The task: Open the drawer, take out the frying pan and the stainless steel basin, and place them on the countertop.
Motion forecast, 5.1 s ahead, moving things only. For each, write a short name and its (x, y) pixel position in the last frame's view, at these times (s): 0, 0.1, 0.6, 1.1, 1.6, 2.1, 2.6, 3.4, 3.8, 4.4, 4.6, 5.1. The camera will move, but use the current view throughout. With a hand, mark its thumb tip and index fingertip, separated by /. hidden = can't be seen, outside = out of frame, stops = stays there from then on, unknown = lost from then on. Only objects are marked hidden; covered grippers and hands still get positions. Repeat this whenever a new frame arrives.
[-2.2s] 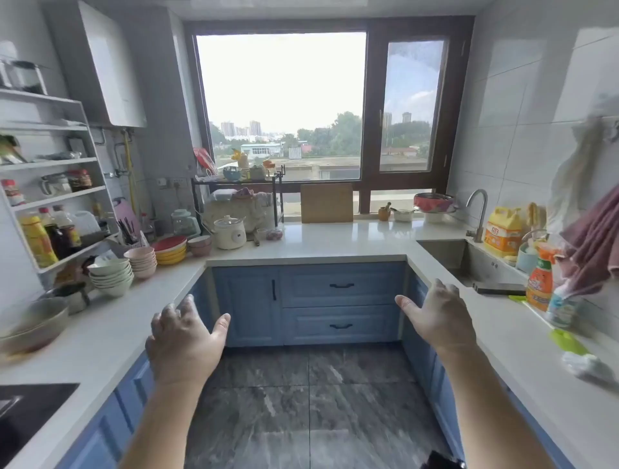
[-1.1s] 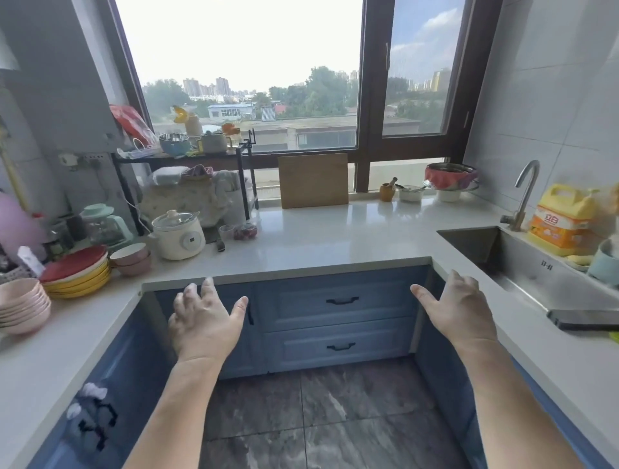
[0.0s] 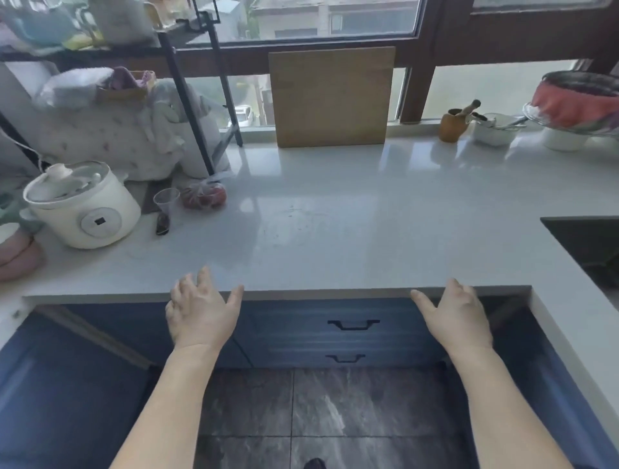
blue drawer with wire rack: (350, 322) (350, 322) (350, 322) (351, 325) (355, 330) (362, 358) (364, 369) (368, 429) (379, 432) stops
left hand: (236, 281)/(198, 264) (242, 281)/(209, 266) (262, 321)/(236, 307) (272, 335)/(247, 322) (286, 335)/(262, 321) (297, 325)/(259, 319) (296, 352)/(252, 354) (301, 426)/(252, 460) (350, 431)/(315, 391) (348, 380)/(353, 325) (347, 377)/(350, 321) (343, 374)/(346, 322)
right hand: (415, 289)/(449, 291) (406, 293)/(435, 296) (354, 324)/(372, 318) (345, 332)/(358, 321) (348, 354)/(359, 332) (358, 426)/(366, 379) (407, 342)/(438, 321) (431, 412)/(458, 385) (431, 404)/(455, 366) (433, 410)/(433, 359) (430, 409)/(425, 355) (418, 389)/(420, 337)

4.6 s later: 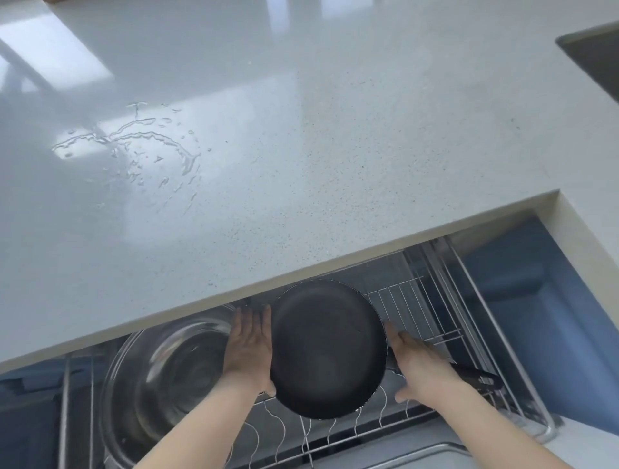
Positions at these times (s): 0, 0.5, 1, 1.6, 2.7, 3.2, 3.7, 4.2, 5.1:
black frying pan: (327, 349) (321, 351) (331, 356) (402, 429) (366, 186) (374, 131) (387, 104) (382, 81) (382, 81)
left hand: (272, 387)/(264, 301) (268, 381)/(258, 304) (273, 412)/(279, 303) outside/(306, 354) (267, 250)/(277, 146) (311, 163)/(312, 86) (325, 132)/(295, 66) (147, 423)/(114, 329) (117, 457)/(65, 419)
right hand: (397, 395)/(382, 317) (376, 382)/(370, 302) (403, 400)/(391, 283) outside/(504, 314) (498, 236)/(461, 100) (482, 130)/(454, 24) (493, 102)/(464, 12) (328, 406)/(276, 265) (230, 371)/(243, 322)

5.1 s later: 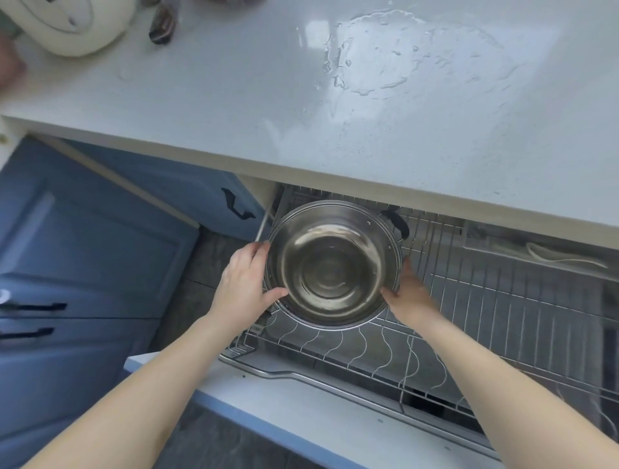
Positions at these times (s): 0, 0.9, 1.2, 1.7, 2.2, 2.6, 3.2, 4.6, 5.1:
blue drawer with wire rack: (387, 372) (387, 372) (387, 372) (387, 372) (387, 372) (387, 372) (387, 372) (387, 372) (405, 314)
stainless steel basin with black handles: (333, 265) (387, 299) (387, 300) (398, 309) (512, 409) (507, 249) (477, 55) (461, 19) (461, 19)
left hand: (286, 288)/(265, 240) (312, 322)/(322, 248) (319, 326)/(330, 252) (296, 343)/(328, 247) (333, 427)/(398, 279) (325, 297)/(394, 122) (354, 94)/outside outside/(156, 412) (292, 425)/(227, 408)
right hand: (379, 285)/(405, 253) (447, 366)/(462, 273) (439, 364)/(467, 273) (484, 410)/(512, 274) outside outside outside outside outside

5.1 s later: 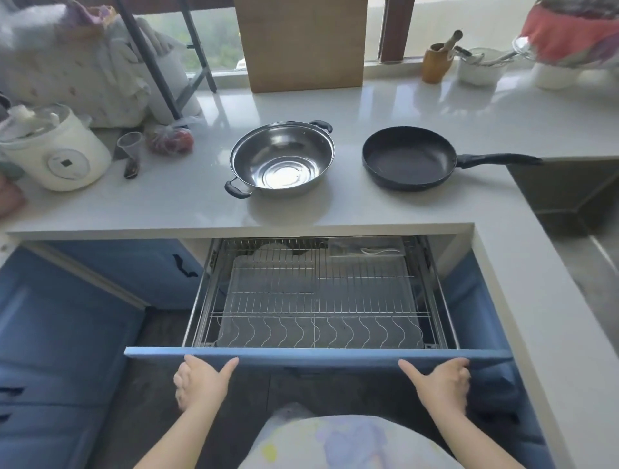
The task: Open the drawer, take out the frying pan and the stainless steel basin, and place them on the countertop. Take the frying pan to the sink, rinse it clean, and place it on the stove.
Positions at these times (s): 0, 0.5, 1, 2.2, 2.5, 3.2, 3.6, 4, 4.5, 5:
blue drawer with wire rack: (319, 324) (317, 290) (314, 249) (363, 192) (363, 192) hidden hidden hidden hidden hidden
black frying pan: (410, 159) (410, 159) (410, 159) (410, 159) (410, 159) (410, 156) (436, 151) (549, 162) (611, 222) (577, 255)
left hand: (233, 360)/(193, 366) (249, 313)/(212, 318) (259, 269)/(226, 269) (365, 241)/(342, 214) (393, 197)/(369, 163) (382, 176)/(381, 139) (402, 166)/(412, 125) (489, 165)/(532, 126) (552, 208)/(598, 191) (525, 236)/(568, 223)
right hand: (401, 364)/(464, 367) (403, 319)/(450, 312) (392, 266)/(439, 258) (443, 255)/(482, 228) (466, 210)/(508, 178) (449, 176)/(454, 138) (469, 177)/(485, 142) (571, 200)/outside (616, 257)/outside (574, 277)/outside

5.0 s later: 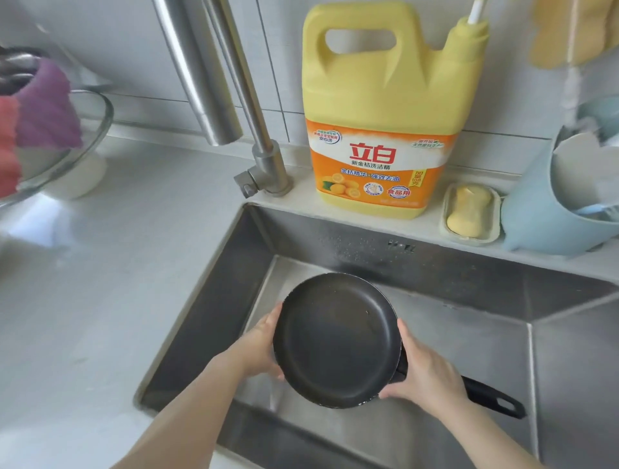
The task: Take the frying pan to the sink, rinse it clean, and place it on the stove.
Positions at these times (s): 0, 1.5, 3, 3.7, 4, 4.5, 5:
black frying pan: (338, 339) (334, 339) (322, 305) (308, 280) (369, 253) (464, 234) (385, 290)
metal faucet handle: (247, 183) (247, 182) (234, 178) stops
left hand: (286, 381)/(290, 302) (239, 190)/(253, 195) (257, 364)/(257, 267) (220, 345)/(214, 210) (293, 321)/(217, 209) (325, 298)/(227, 185) (301, 351)/(283, 227)
right hand: (373, 393)/(400, 311) (367, 388)/(395, 310) (391, 362)/(403, 241) (394, 371)/(414, 222) (458, 345)/(558, 173) outside (492, 383)/(536, 202)

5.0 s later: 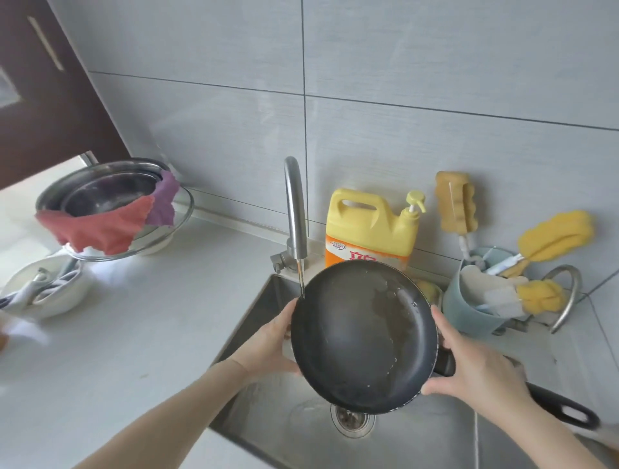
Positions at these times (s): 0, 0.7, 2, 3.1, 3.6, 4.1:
black frying pan: (364, 337) (301, 344) (352, 310) (391, 325) (320, 361) (307, 316)
left hand: (312, 373)/(311, 296) (241, 372)/(260, 300) (302, 344)/(298, 277) (330, 357)/(326, 279) (250, 350)/(278, 315) (249, 343)/(262, 263)
right hand: (414, 390)/(431, 299) (343, 412)/(360, 330) (398, 370)/(427, 287) (440, 397)/(474, 304) (380, 414)/(364, 354) (349, 388)/(379, 303)

